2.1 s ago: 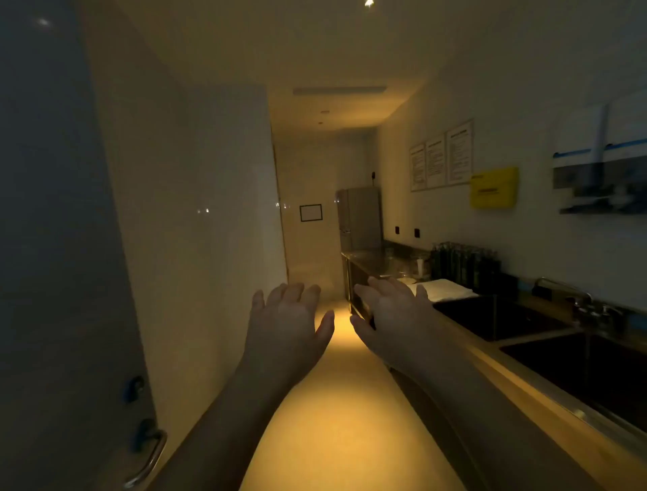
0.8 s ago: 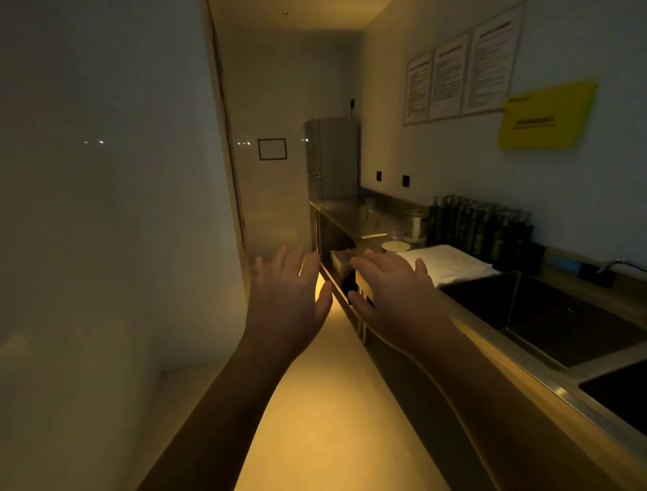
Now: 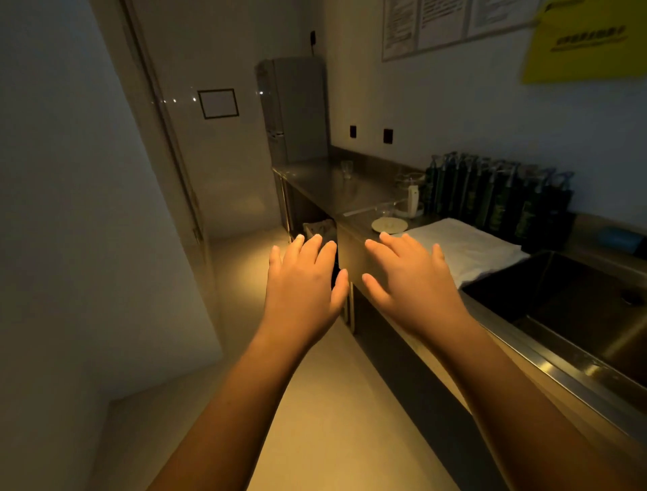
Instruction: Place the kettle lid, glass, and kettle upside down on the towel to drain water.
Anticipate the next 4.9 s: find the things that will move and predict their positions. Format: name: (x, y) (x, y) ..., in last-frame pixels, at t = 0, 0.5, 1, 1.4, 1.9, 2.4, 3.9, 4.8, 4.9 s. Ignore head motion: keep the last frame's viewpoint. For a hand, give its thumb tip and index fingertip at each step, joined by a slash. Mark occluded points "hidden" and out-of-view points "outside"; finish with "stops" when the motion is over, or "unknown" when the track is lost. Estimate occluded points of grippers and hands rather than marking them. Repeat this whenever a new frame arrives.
round cream kettle lid: (389, 226) (389, 226) (389, 226) (389, 226) (389, 226) (389, 226) (392, 227) (400, 222) (403, 222)
left hand: (346, 262)/(336, 230) (359, 234)/(351, 225) (321, 200)/(319, 189) (328, 198)/(329, 189) (367, 192)/(369, 183) (382, 199)/(384, 198) (379, 212)/(385, 205) (387, 203)/(396, 202) (390, 203)/(400, 204)
right hand: (358, 269)/(361, 231) (373, 229)/(374, 208) (330, 199)/(333, 186) (335, 199)/(340, 186) (375, 197)/(379, 187) (392, 200)/(397, 193) (384, 235)/(391, 227) (393, 230)/(401, 220) (399, 231)/(405, 221)

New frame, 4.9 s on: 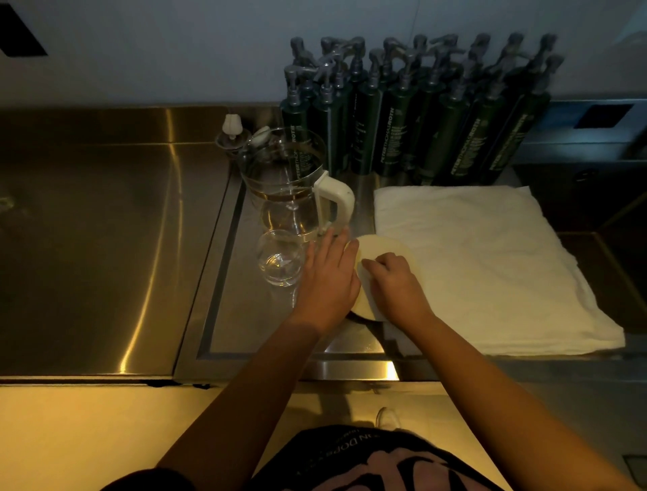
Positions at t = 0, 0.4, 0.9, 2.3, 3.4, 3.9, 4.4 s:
round cream kettle lid: (382, 275) (430, 259) (438, 232) (426, 213) stops
left hand: (354, 271)/(353, 247) (391, 269)/(395, 237) (410, 254)/(398, 244) (413, 227)/(400, 200) (347, 256)/(339, 232) (316, 259)/(306, 233) (278, 268)/(264, 248)
right hand: (379, 294)/(372, 266) (430, 272)/(419, 251) (442, 240)/(429, 227) (425, 231)/(418, 208) (364, 254)/(361, 227) (333, 259)/(328, 231) (294, 277)/(285, 246)

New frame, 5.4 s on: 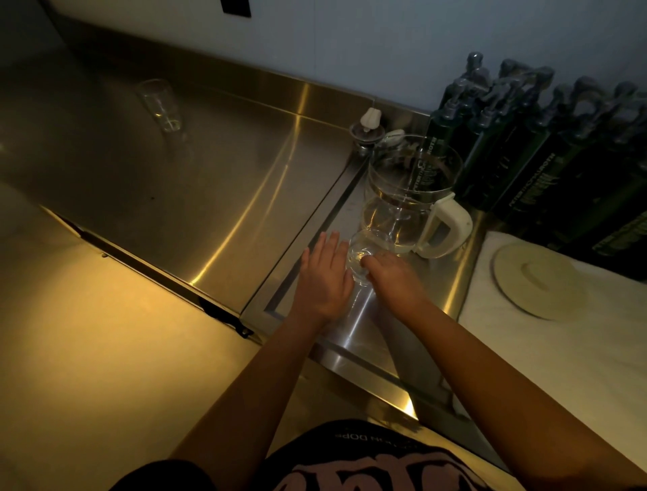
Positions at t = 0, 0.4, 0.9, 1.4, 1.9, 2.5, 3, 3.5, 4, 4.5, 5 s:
small clear rounded drinking glass: (367, 256) (369, 253) (392, 263) (446, 285) (526, 318) (554, 337) (586, 356) (576, 359) (565, 355) (560, 352) (583, 352)
left hand: (350, 271)/(344, 249) (354, 270)/(348, 248) (377, 269)/(372, 232) (426, 296)/(427, 257) (507, 326)/(517, 283) (546, 351)/(559, 299) (563, 370)/(594, 321) (577, 373)/(595, 320) (550, 366)/(575, 320) (557, 360)/(581, 318) (579, 362)/(605, 315)
right hand: (377, 288)/(367, 272) (373, 265)/(366, 256) (396, 277)/(390, 273) (442, 310)/(439, 302) (509, 342)/(512, 333) (545, 357)/(555, 348) (562, 392)/(584, 376) (562, 387)/(593, 339) (553, 385)/(585, 338) (548, 371)/(575, 332) (539, 372)/(587, 331)

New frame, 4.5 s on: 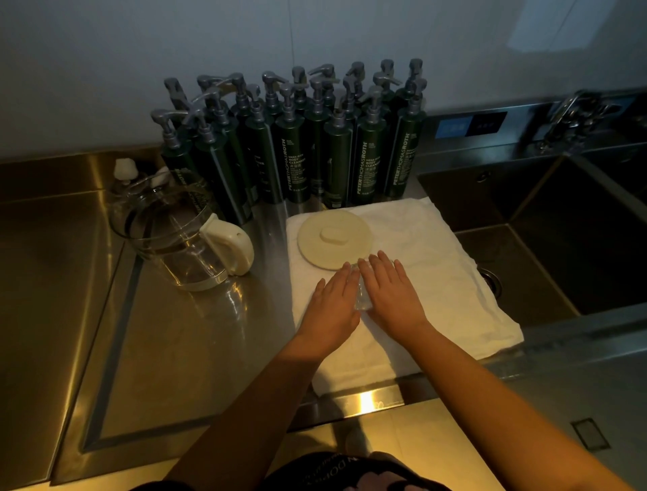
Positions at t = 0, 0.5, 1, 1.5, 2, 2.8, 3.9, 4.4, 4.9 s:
small clear rounded drinking glass: (363, 290) (374, 280) (404, 250) (402, 221) (406, 213) (405, 219) (400, 216) stops
left hand: (361, 299)/(357, 258) (374, 290)/(369, 246) (408, 265)/(399, 220) (396, 237)/(395, 206) (401, 227)/(401, 199) (400, 235)/(402, 208) (365, 259)/(363, 231) (280, 282)/(277, 265) (214, 296)/(194, 259)
right hand: (370, 306)/(368, 267) (364, 312)/(373, 262) (386, 272)/(408, 225) (384, 240)/(412, 208) (387, 226)/(415, 203) (386, 237)/(416, 204) (382, 233)/(398, 201) (290, 259)/(294, 229) (219, 264)/(221, 219)

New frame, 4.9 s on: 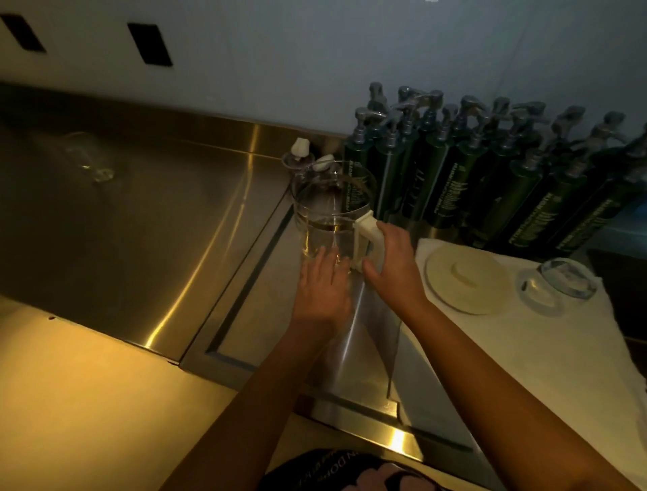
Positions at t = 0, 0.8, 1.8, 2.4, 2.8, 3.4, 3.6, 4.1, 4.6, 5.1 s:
glass kettle with cream handle and base: (336, 217) (337, 218) (343, 217) (387, 240) (422, 297) (441, 324) (457, 327) (490, 337) (521, 351) (540, 359)
left hand: (349, 283)/(345, 244) (336, 268)/(331, 230) (333, 258)/(332, 220) (353, 291)/(366, 250) (376, 338)/(395, 294) (402, 352)/(423, 310) (425, 365)/(439, 313) (476, 392)/(504, 333) (512, 400)/(560, 348) (522, 408)/(575, 371)
right hand: (361, 256)/(379, 219) (368, 243)/(374, 213) (372, 248)/(386, 229) (410, 283)/(432, 267) (437, 352)/(462, 338) (448, 382)/(472, 375) (464, 385)/(487, 380) (522, 401)/(607, 373) (555, 420)/(640, 383) (560, 430)/(644, 412)

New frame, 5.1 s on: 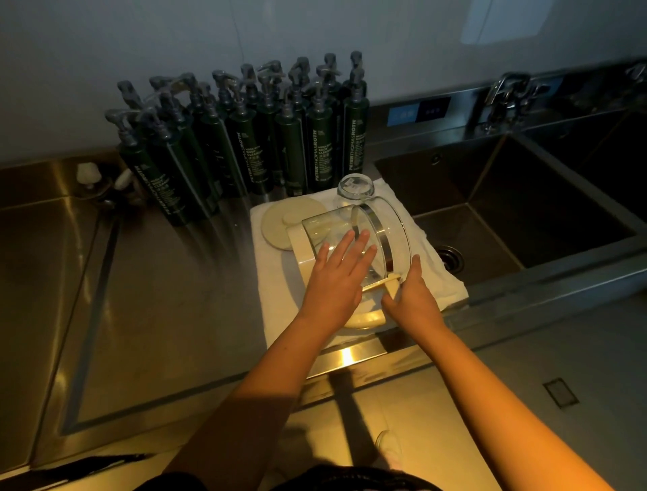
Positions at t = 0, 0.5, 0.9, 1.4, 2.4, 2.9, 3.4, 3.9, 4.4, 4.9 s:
glass kettle with cream handle and base: (350, 253) (348, 250) (348, 251) (345, 246) (348, 222) (376, 231) stops
left hand: (351, 294)/(364, 248) (351, 274)/(364, 233) (338, 268)/(361, 235) (318, 280)/(306, 233) (361, 241)/(360, 207) (393, 252)/(394, 213) (372, 245)/(367, 210) (374, 250)/(364, 212) (367, 254)/(363, 212) (297, 270)/(299, 231)
right hand: (379, 293)/(414, 251) (361, 313)/(366, 296) (349, 326)/(346, 306) (344, 320)/(350, 303) (366, 266)/(372, 261) (395, 268)/(396, 262) (383, 245)/(400, 212) (376, 247)/(380, 223) (377, 255)/(380, 227) (332, 273)/(340, 236)

